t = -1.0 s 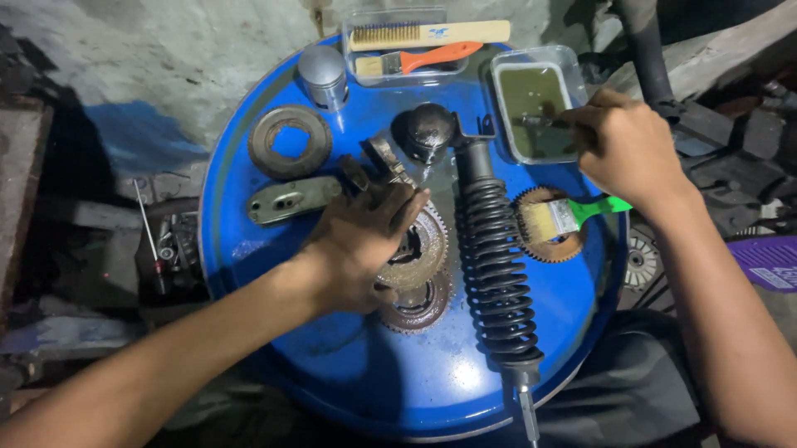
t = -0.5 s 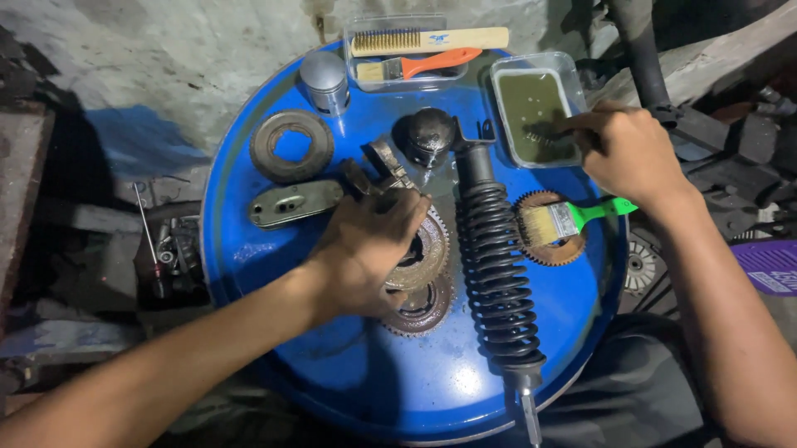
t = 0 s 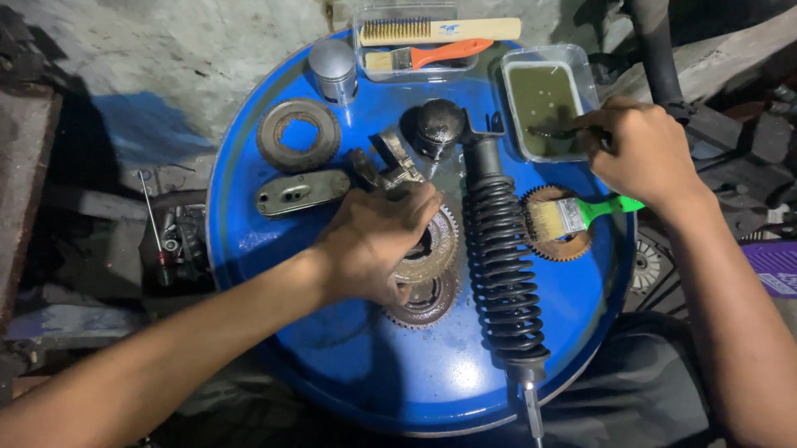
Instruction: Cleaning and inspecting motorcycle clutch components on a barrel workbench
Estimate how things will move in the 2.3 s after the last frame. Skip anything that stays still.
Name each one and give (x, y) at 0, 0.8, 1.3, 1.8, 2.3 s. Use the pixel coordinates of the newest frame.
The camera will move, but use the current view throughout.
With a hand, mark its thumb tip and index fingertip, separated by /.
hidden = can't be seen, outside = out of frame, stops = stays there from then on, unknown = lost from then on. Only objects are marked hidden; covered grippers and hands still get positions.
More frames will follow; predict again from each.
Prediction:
small black-handled cleaning brush: (577, 133) (556, 166) (464, 237) (479, 222) (479, 240)
left hand: (403, 303)/(428, 207) (401, 293)/(436, 191) (406, 289)/(438, 199) (400, 288)/(436, 208) (404, 292)/(442, 197)
right hand: (596, 139)/(574, 120) (551, 184)/(538, 176) (441, 266)/(451, 270) (467, 241)/(474, 235) (458, 270)/(464, 260)

